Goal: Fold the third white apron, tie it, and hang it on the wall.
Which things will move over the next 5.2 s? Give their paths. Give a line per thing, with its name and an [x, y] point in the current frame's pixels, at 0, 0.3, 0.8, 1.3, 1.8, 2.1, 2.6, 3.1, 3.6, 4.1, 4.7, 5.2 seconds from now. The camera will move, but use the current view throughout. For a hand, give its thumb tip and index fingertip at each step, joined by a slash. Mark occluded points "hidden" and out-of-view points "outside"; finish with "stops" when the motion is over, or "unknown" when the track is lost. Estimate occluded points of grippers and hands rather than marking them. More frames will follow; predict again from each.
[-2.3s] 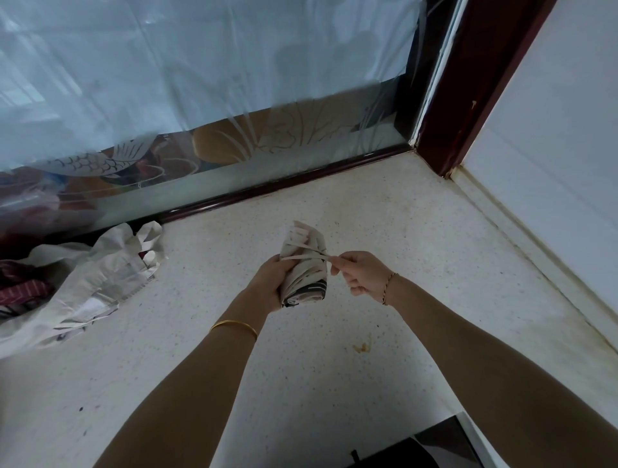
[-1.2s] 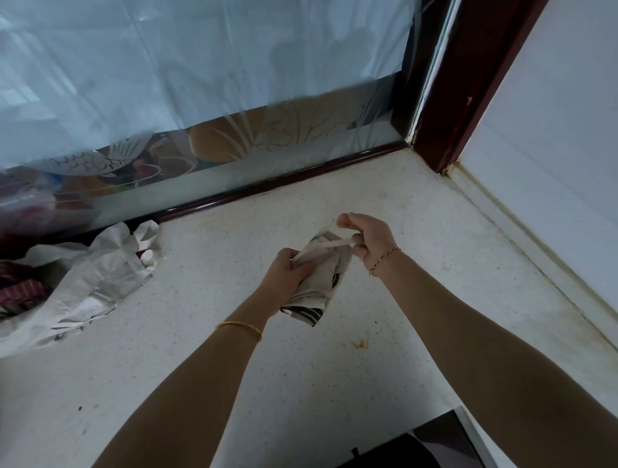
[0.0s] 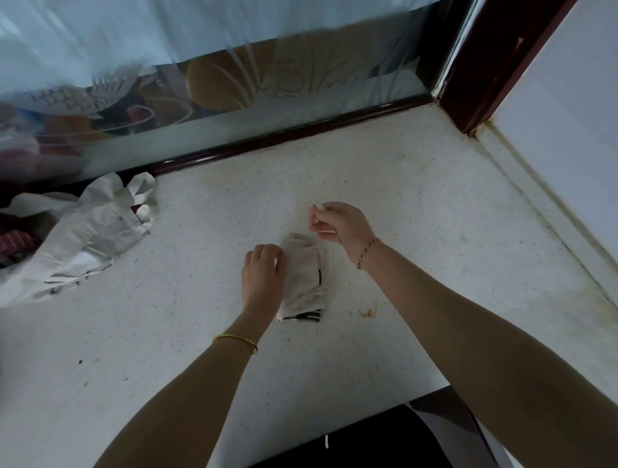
rolled white apron: [301, 278] [299, 279] [298, 279] [295, 282] [296, 283] [304, 280] [312, 277] [313, 272] [302, 275] [298, 285] [298, 283] [302, 289]
left hand: [280, 254]/[279, 256] [285, 263]/[281, 251] [288, 253]/[285, 253] [287, 247]/[296, 251] [283, 252]/[291, 254] [258, 265]/[266, 268] [284, 260]/[293, 263] [300, 246]/[309, 244] [307, 245]/[310, 249] [302, 267]/[304, 276] [306, 262]/[306, 265] [299, 267]/[307, 268]
right hand: [312, 211]/[310, 214] [303, 199]/[294, 199] [287, 197]/[279, 201] [272, 203]/[265, 215] [306, 265]/[305, 252] [329, 257]/[332, 267] [324, 260]/[327, 258] [323, 269]/[317, 267] [318, 263]/[311, 262] [301, 246]/[297, 245] [313, 272]/[318, 272] [312, 262]/[304, 270]

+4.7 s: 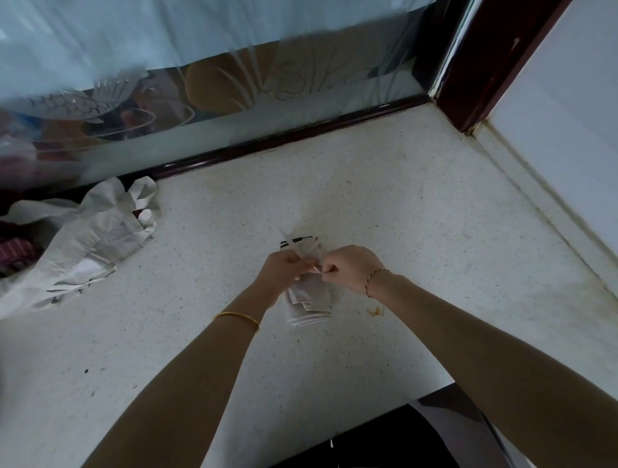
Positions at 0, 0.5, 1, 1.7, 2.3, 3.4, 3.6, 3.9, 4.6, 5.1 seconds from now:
rolled white apron: [306, 284] [310, 290] [308, 291] [294, 297] [298, 304] [300, 301] [301, 298] [301, 286] [301, 288] [295, 291]
left hand: [314, 262]/[314, 266] [306, 268]/[315, 268] [302, 270]/[305, 272] [281, 287]/[277, 291] [307, 281]/[307, 287] [296, 278]/[285, 262] [292, 280]/[276, 263] [293, 278]/[296, 275] [294, 271]/[293, 280] [283, 279]/[277, 272]
right hand: [321, 272]/[326, 273] [320, 262]/[312, 270] [315, 253]/[318, 264] [358, 258]/[371, 269] [300, 229]/[309, 245] [301, 281]/[315, 286] [301, 278]/[308, 286] [302, 277]/[309, 279] [314, 278]/[320, 267] [328, 276]/[332, 267]

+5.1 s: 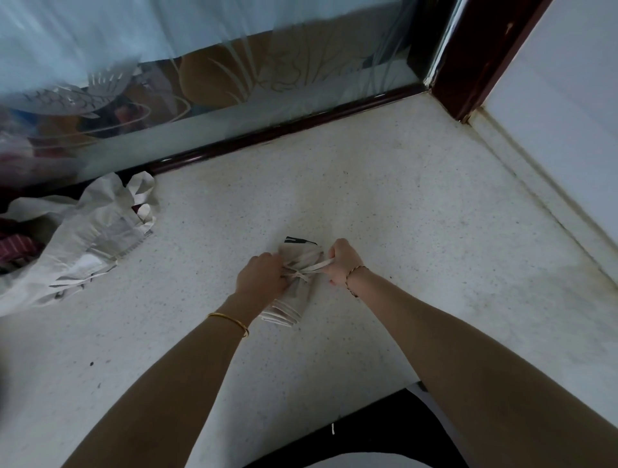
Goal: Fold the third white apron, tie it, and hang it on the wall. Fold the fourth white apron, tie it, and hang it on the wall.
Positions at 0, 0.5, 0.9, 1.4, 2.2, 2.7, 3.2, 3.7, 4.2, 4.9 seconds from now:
rolled white apron: [295, 281] [333, 259] [529, 147] outside hidden hidden hidden hidden hidden hidden
red striped apron: [16, 248] [16, 248] [16, 248] [16, 248] [16, 248] [16, 248] [16, 248] [16, 248] [16, 248] outside
left hand: [282, 269]/[277, 263] [318, 228]/[314, 228] [537, 93]/[561, 92] unknown
right hand: [328, 265]/[331, 256] [369, 263]/[370, 256] [587, 149]/[577, 132] outside unknown

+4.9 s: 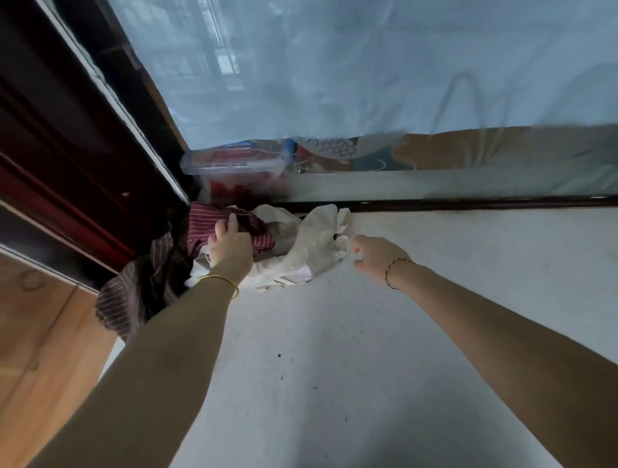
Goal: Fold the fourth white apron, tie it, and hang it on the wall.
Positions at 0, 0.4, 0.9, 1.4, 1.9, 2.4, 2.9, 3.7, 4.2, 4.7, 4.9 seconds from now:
white apron with cooking print: [290, 253] [290, 253] [290, 253] [290, 253] [304, 306] [392, 225] [580, 150] [510, 315] [514, 330] [503, 326] [503, 327]
red striped apron: [217, 227] [203, 108] [369, 98] [302, 236] [327, 267] stops
brown striped apron: [143, 285] [157, 322] [187, 344] stops
left hand: [244, 246]/[243, 238] [193, 85]/[194, 48] [352, 174]/[312, 96] [209, 164]/[190, 166] [341, 258]/[333, 261] [503, 9]/[519, 8] [510, 178]/[522, 178] [447, 313]/[423, 316] [435, 414]/[420, 391] [463, 410]/[454, 402] [424, 364]/[416, 376]
right hand: [359, 257]/[357, 250] [258, 187]/[284, 145] [422, 38]/[381, 46] [371, 238]/[355, 242] [378, 289]/[370, 250] [452, 288]/[467, 299] outside [617, 337]/[607, 326] outside outside outside

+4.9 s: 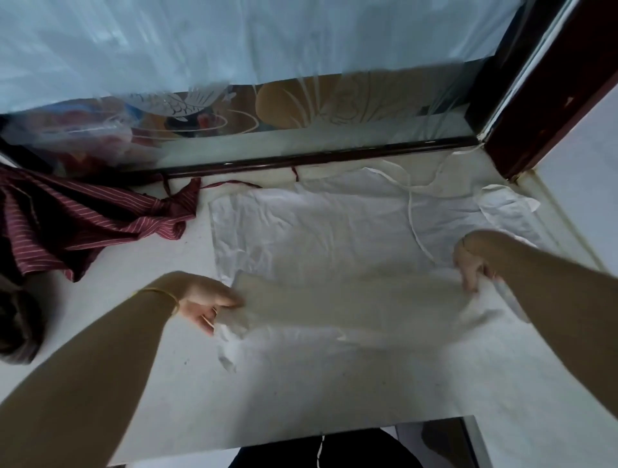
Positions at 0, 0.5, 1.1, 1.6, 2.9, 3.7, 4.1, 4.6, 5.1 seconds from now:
white apron with cooking print: [357, 265] [340, 231] [326, 293] [315, 281] [306, 264] [317, 264] [312, 263] [312, 271] [298, 283]
left hand: [247, 300]/[247, 313] [231, 253]/[214, 258] [196, 305]/[188, 307] [180, 260]/[170, 253] [198, 229]/[191, 235] [184, 285]/[186, 297] [200, 310]/[210, 323] [171, 343]/[171, 349] [215, 239]/[210, 225]
right hand: [467, 297]/[479, 290] [387, 227]/[397, 203] [373, 262]/[387, 257] [369, 231]/[374, 231] [367, 202]/[376, 194] [261, 272]/[272, 239] [256, 277]/[272, 236] [263, 285]/[274, 242] [277, 227]/[276, 213]

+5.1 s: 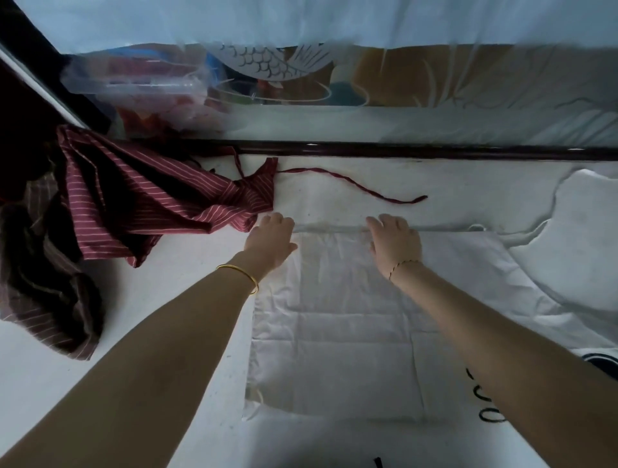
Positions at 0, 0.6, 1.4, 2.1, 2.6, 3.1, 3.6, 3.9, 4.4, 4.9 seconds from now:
white apron with cooking print: [406, 323] [397, 319] [425, 324] [439, 318] [435, 318] [441, 317] [436, 317] stops
left hand: [295, 241]/[288, 221] [300, 231]/[295, 227] [432, 251]/[439, 235] [442, 276]/[455, 225] [443, 276]/[443, 225] [441, 275]/[440, 217] [440, 274]/[440, 221] [437, 275]/[439, 222] [450, 253]/[441, 223] [432, 225]/[430, 216]
right hand: [371, 238]/[370, 219] [364, 232]/[368, 229] [511, 257]/[511, 240] [523, 201]/[513, 187] [500, 222]/[490, 200] [535, 164]/[533, 145] [496, 238]/[492, 237] [525, 196]/[518, 196] [513, 213]/[506, 216] [480, 246]/[490, 252]

